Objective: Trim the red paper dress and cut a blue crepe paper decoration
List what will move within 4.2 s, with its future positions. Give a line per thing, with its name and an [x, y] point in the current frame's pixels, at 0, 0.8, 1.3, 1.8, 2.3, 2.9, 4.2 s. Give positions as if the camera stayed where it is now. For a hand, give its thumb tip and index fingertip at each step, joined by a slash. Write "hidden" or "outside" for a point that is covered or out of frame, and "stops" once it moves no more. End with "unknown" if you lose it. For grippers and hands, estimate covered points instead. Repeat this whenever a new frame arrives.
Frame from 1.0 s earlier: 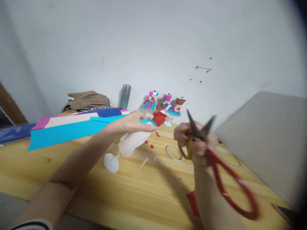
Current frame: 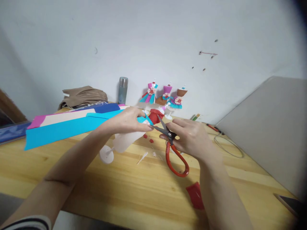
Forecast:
scissors with red and yellow handles: [170, 141] [171, 138] [173, 139] [173, 138] [187, 141] [183, 139] [189, 136]
mini mannequin in red and cream paper dress: [137, 131] [138, 131] [140, 131] [141, 131] [144, 131] [146, 136] [145, 135]
left hand: [152, 128]/[142, 127] [156, 129]/[144, 129] [157, 129]/[144, 128] [161, 126]/[146, 130] [161, 131]/[151, 132] [162, 134]/[148, 135] [162, 133]/[149, 133]
right hand: [162, 130]/[169, 134] [162, 128]/[171, 133] [162, 129]/[174, 137] [164, 128]/[173, 136] [170, 123]/[172, 127] [171, 121]/[174, 126] [172, 121]/[174, 121]

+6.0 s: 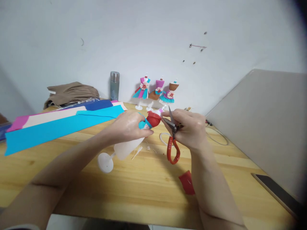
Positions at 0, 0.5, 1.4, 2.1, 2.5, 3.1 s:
scissors with red and yellow handles: [173, 135] [171, 131] [170, 134] [169, 133] [169, 134] [187, 124]
right hand: [165, 118]/[161, 122] [166, 117]/[160, 116] [166, 126]/[167, 132] [166, 124]/[167, 131] [164, 124]/[168, 132] [168, 110]/[166, 110]

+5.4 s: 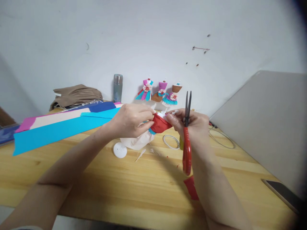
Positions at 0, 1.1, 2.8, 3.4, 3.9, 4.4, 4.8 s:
scissors with red and yellow handles: [186, 129] [187, 129] [185, 132] [182, 135] stops
right hand: [165, 116]/[167, 118] [164, 117]/[165, 118] [163, 118]/[163, 122] [161, 120]/[161, 124] [165, 118]/[164, 120] [163, 118]/[163, 121] [162, 119]/[162, 123]

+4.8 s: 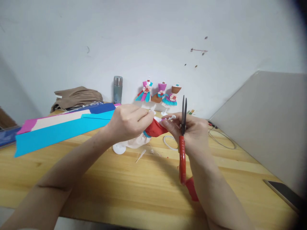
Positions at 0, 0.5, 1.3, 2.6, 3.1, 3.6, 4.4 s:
scissors with red and yellow handles: [182, 135] [183, 135] [183, 134] [186, 130] [201, 125] [183, 127] [158, 144]
mini mannequin in red and cream paper dress: [144, 135] [144, 135] [145, 135] [150, 131] [147, 124] [148, 122] [136, 113]
right hand: [162, 120]/[161, 124] [162, 120]/[162, 124] [162, 120]/[162, 123] [165, 115]/[167, 118] [178, 107]/[175, 110] [165, 114]/[164, 111] [149, 139]/[151, 144]

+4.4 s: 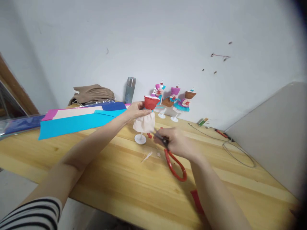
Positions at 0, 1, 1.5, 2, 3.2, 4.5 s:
scissors with red and yellow handles: [166, 147] [133, 164] [131, 164] [132, 163] [127, 159] [129, 160]
left hand: [154, 112]/[153, 108] [151, 113]/[150, 110] [150, 118]/[153, 109] [139, 74]/[135, 99] [154, 118]/[138, 126] [139, 140]/[128, 141]
right hand: [157, 140]/[159, 145] [133, 159]/[130, 160] [133, 159]/[131, 160] [137, 166]/[136, 158] [133, 165]/[127, 159] unknown

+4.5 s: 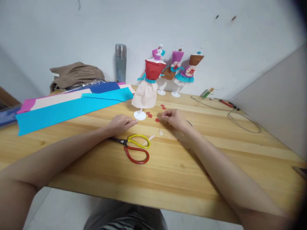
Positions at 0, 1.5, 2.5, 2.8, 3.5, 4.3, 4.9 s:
small red paper flower cutout: [157, 120] [154, 120] [146, 128] [145, 129] [146, 126] [158, 122] [157, 122]
small piece of blue crepe paper: [99, 97] [99, 97] [99, 97] [99, 97] [99, 97] [99, 97] [109, 100]
left hand: [137, 121]/[124, 125] [141, 117]/[135, 125] [144, 128]/[143, 135] [143, 131]/[142, 135] [144, 130]/[144, 130] [121, 107]/[120, 112] [103, 102]/[107, 103]

